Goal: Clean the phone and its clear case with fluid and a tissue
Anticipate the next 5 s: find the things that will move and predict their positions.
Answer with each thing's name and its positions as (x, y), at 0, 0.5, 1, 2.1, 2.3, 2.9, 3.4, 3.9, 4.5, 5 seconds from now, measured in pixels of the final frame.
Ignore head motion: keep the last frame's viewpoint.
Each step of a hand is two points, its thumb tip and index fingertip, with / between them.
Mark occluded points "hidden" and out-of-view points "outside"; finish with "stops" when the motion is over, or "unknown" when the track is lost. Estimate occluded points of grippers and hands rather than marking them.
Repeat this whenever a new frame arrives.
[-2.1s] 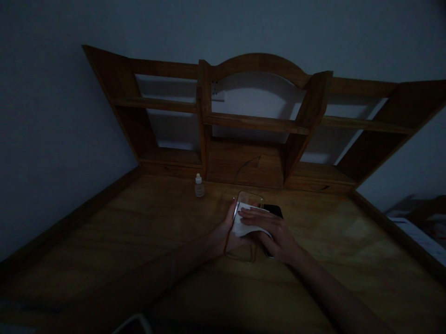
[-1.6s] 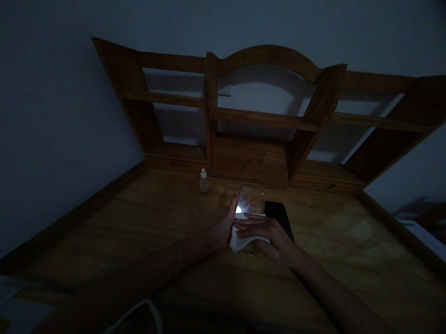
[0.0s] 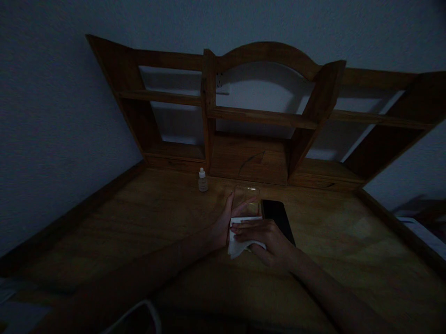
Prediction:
white tissue: (243, 235) (256, 244) (257, 241) (260, 207) (260, 211) (258, 236) (259, 219) (246, 216) (254, 242) (274, 206)
right hand: (250, 245)/(234, 242) (256, 241)/(247, 250) (256, 242)/(252, 242) (265, 214)/(257, 200) (261, 221)/(256, 210) (259, 235)/(255, 240) (270, 217)/(258, 216) (255, 228)/(242, 218) (257, 238)/(248, 251) (284, 211)/(268, 206)

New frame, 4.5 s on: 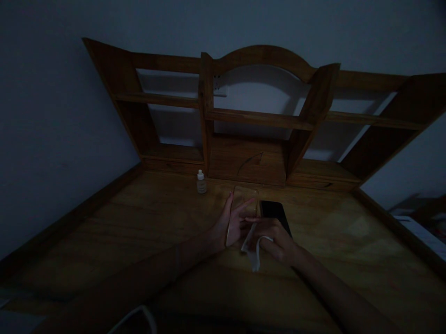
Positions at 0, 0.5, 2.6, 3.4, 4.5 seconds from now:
clear phone case: (241, 218) (244, 220) (243, 219) (243, 223) (245, 233)
white tissue: (254, 244) (272, 207) (258, 227) (256, 206) (255, 203)
left hand: (233, 195)/(255, 201) (234, 196)/(260, 205) (234, 194)/(258, 201) (236, 196)/(254, 198) (241, 202)/(262, 214)
right hand: (256, 239)/(248, 253) (282, 212)/(267, 208) (263, 234)/(252, 230) (263, 218)/(255, 208) (264, 216)/(252, 206)

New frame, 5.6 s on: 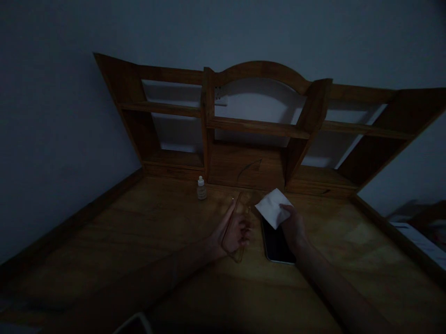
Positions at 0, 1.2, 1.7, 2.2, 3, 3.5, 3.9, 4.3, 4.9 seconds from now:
clear phone case: (238, 227) (253, 227) (252, 227) (243, 221) (245, 224) (245, 224) (245, 225) (246, 225) (249, 226)
white tissue: (273, 208) (260, 202) (256, 207) (248, 217) (246, 225) (246, 235) (249, 239) (255, 238) (262, 219)
left hand: (235, 202)/(251, 217) (255, 238)/(259, 206) (253, 232)/(253, 207) (243, 220)/(249, 215) (249, 217)/(254, 213) (250, 220)/(252, 213) (253, 227)/(252, 213) (252, 231)/(253, 212) (251, 225)/(254, 210)
right hand: (281, 205)/(277, 205) (262, 216)/(256, 196) (259, 223)/(249, 203) (250, 234)/(238, 215) (246, 242)/(231, 231) (252, 241)/(238, 245) (256, 239)/(246, 251) (261, 233)/(254, 250) (272, 219)/(261, 226)

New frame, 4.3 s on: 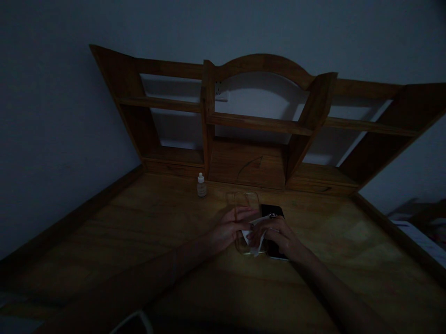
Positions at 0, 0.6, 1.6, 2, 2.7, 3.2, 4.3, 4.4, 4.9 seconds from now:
clear phone case: (246, 222) (249, 223) (247, 211) (248, 213) (250, 213) (249, 212) (250, 224) (248, 224) (245, 213)
white tissue: (255, 235) (262, 217) (243, 219) (245, 238) (255, 221) (243, 228) (260, 200) (260, 199) (249, 210)
left hand: (252, 228)/(253, 210) (251, 222)/(255, 207) (236, 199)/(250, 199) (237, 200)/(252, 203) (238, 200)/(253, 204) (238, 199)/(254, 205) (240, 201)/(249, 210) (239, 200)/(250, 210) (235, 198)/(250, 203)
right hand: (261, 230)/(255, 247) (273, 216)/(261, 223) (250, 237)/(234, 225) (253, 243)/(244, 254) (266, 226)/(252, 228) (254, 238)/(239, 237) (269, 215)/(257, 202) (268, 215)/(256, 201) (257, 225)/(244, 215)

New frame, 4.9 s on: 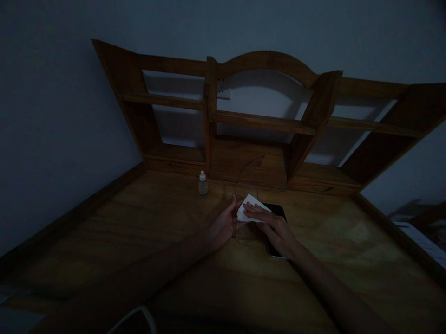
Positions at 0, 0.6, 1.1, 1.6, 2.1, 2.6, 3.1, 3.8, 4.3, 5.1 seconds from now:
white tissue: (250, 209) (250, 234) stops
right hand: (258, 223)/(245, 213) (259, 232)/(250, 247) stops

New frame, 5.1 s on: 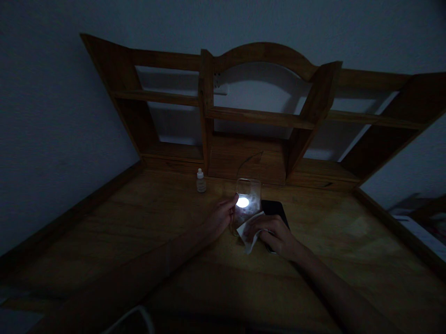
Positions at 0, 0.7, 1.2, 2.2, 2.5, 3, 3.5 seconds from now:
left hand: (239, 195)/(243, 203) (242, 197)/(252, 201) (242, 200)/(249, 201) (242, 200)/(248, 202) (241, 199)/(251, 201) (242, 200)/(249, 202) (241, 200)/(247, 201)

